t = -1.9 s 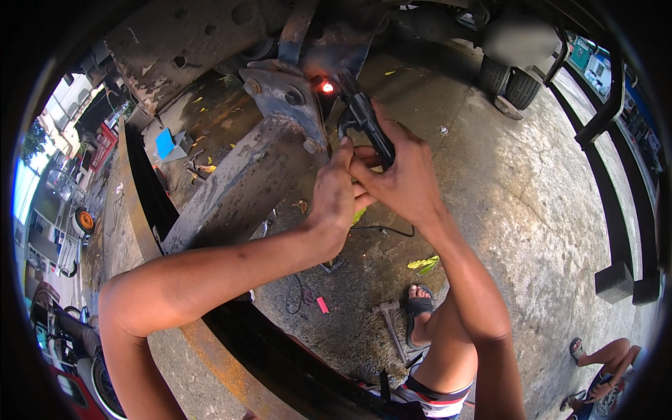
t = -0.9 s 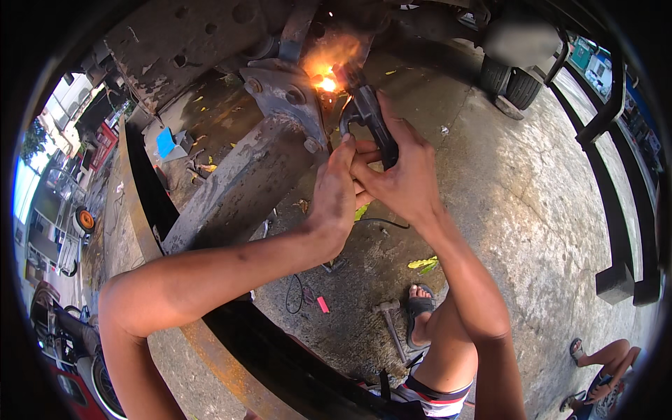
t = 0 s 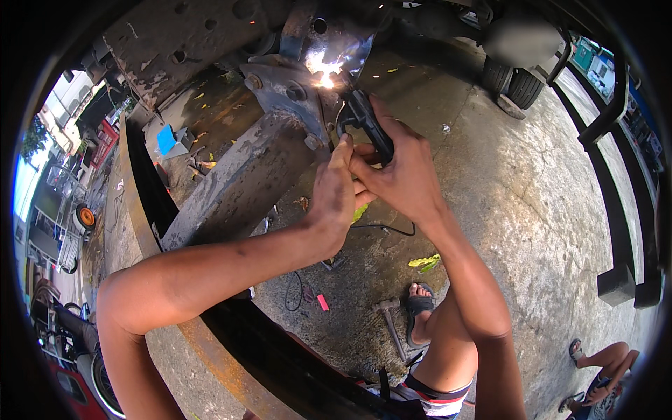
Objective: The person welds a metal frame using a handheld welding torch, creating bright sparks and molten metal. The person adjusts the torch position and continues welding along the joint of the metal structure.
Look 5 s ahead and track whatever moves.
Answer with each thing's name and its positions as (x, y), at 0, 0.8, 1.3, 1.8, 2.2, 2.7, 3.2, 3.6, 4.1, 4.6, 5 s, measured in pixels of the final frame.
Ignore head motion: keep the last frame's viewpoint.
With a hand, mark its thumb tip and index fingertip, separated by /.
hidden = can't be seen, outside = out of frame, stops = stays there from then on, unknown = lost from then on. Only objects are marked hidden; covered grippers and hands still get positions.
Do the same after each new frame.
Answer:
black welding electrode holder: (366, 118) (367, 114) (368, 117) (369, 112) (378, 104) (395, 100) (391, 108) (385, 108) (383, 108) (365, 101) (378, 108)
left hand: (340, 132)/(374, 150) (344, 132)/(376, 151) (342, 130)/(375, 149) (344, 129)/(377, 149) (344, 118)/(384, 141) (369, 127)/(399, 149) (369, 133)/(398, 147) (367, 136)/(395, 149) (366, 135)/(394, 150) (352, 126)/(383, 147) (357, 126)/(405, 163)
right hand: (351, 158)/(373, 99) (351, 157)/(375, 92) (350, 158)/(376, 93) (352, 155)/(378, 92) (358, 143)/(387, 92) (386, 140)/(409, 97) (378, 142)/(398, 100) (378, 144)/(393, 100) (379, 145)/(392, 100) (361, 147)/(387, 100) (357, 141)/(384, 101)

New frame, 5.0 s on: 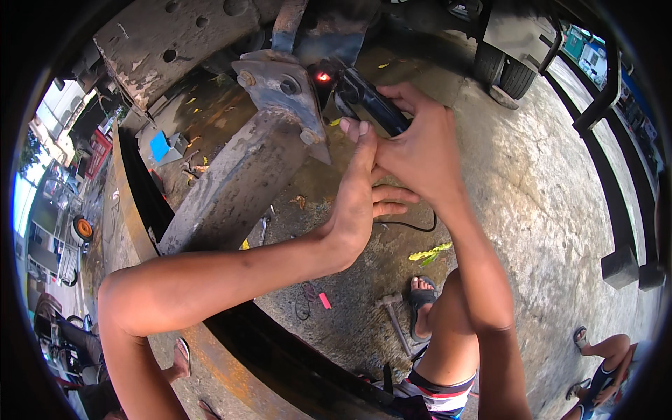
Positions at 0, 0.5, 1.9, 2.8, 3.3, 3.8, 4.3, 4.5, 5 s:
black welding electrode holder: (372, 100) (356, 91) (373, 100) (373, 108) (377, 98) (371, 101) stops
left hand: (352, 118)/(402, 155) (379, 126)/(420, 167) (373, 125)/(396, 145) (373, 136)/(403, 162) (374, 123)/(403, 151) stops

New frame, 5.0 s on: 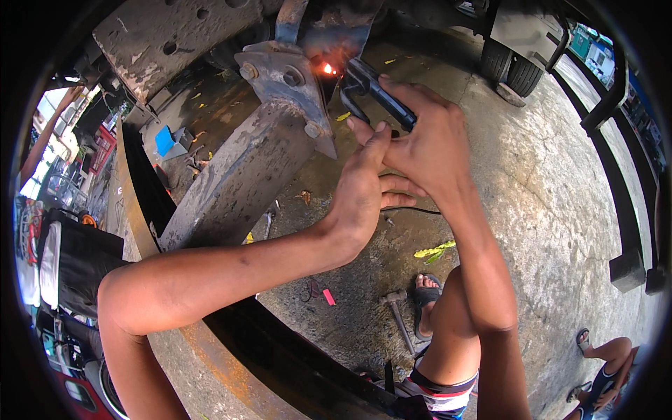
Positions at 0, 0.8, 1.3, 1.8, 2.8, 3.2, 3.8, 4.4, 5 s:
black welding electrode holder: (379, 92) (383, 91) (374, 94) (368, 90) (430, 192) (410, 227) (400, 258) (391, 286) (378, 278)
left hand: (379, 116)/(414, 148) (384, 115)/(415, 144) (380, 119)/(413, 149) (382, 120)/(416, 151) (429, 347)/(429, 289) (291, 395)/(289, 322) (321, 367)/(289, 342) (309, 346)/(290, 303) (277, 357)/(263, 328)
right hand: (358, 129)/(388, 85) (358, 126)/(390, 83) (353, 130)/(380, 85) (357, 132)/(381, 83) (411, 186)/(420, 198) (398, 230)/(404, 235) (381, 280)/(386, 285) (385, 279)/(385, 277) (370, 263)/(366, 258)

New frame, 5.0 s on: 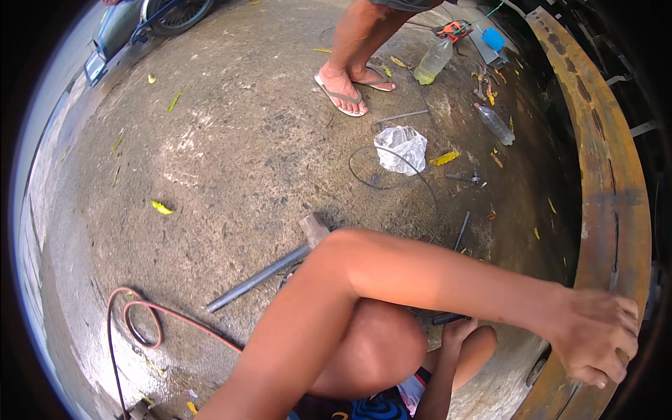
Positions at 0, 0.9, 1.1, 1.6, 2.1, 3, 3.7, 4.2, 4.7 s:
black welding electrode holder: (452, 318) (446, 315) (466, 309) (471, 283) (431, 246) (379, 252) (364, 259) (353, 255) (409, 230)
thin welding rod: (401, 115) (401, 115) (405, 119) (277, 176) (304, 204) (302, 238) (300, 240) (300, 240) (345, 202)
left hand: (602, 359)/(613, 343) (385, 121)/(387, 117) (380, 123)/(380, 118) (282, 151)/(292, 148) (296, 218)/(308, 208) (321, 247)/(325, 226) (367, 277)/(365, 275) (357, 278)/(357, 275) (344, 292)/(350, 288)
right hand: (471, 310)/(469, 302) (450, 311)/(452, 305) (465, 307)/(470, 300) (461, 283)/(472, 275) (409, 259)/(422, 249) (362, 269)/(377, 263) (352, 275)/(357, 266) (343, 273)/(349, 268) (388, 248)/(398, 240)

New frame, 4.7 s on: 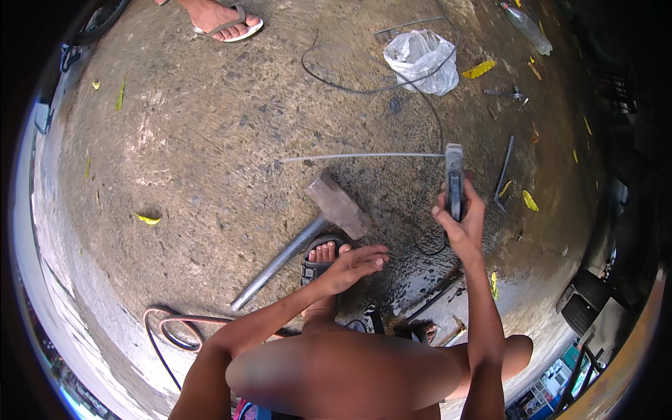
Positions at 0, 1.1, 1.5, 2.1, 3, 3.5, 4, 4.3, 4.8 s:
black welding electrode holder: (455, 182) (491, 157) (464, 207) (532, 234) (494, 327) (467, 319) (467, 339) (445, 358) (433, 387)
thin welding rod: (362, 155) (420, 89) (416, 153) (485, 172) (466, 300) (451, 272) (457, 289) (440, 297) (427, 283)
small metal-handled hammer: hidden hidden hidden hidden (475, 325) (475, 325) (475, 325) (475, 325) (425, 271)
left hand: (379, 262)/(386, 249) (384, 251)/(393, 242) (467, 302)/(474, 291) unknown
right hand: (430, 209)/(441, 195) (461, 180)/(483, 166) (446, 225)/(474, 196) (508, 266)/(515, 240) (485, 338)/(486, 319) (457, 337)/(457, 313) (452, 353)/(461, 336) (419, 380)/(460, 342) (408, 292)/(414, 292)

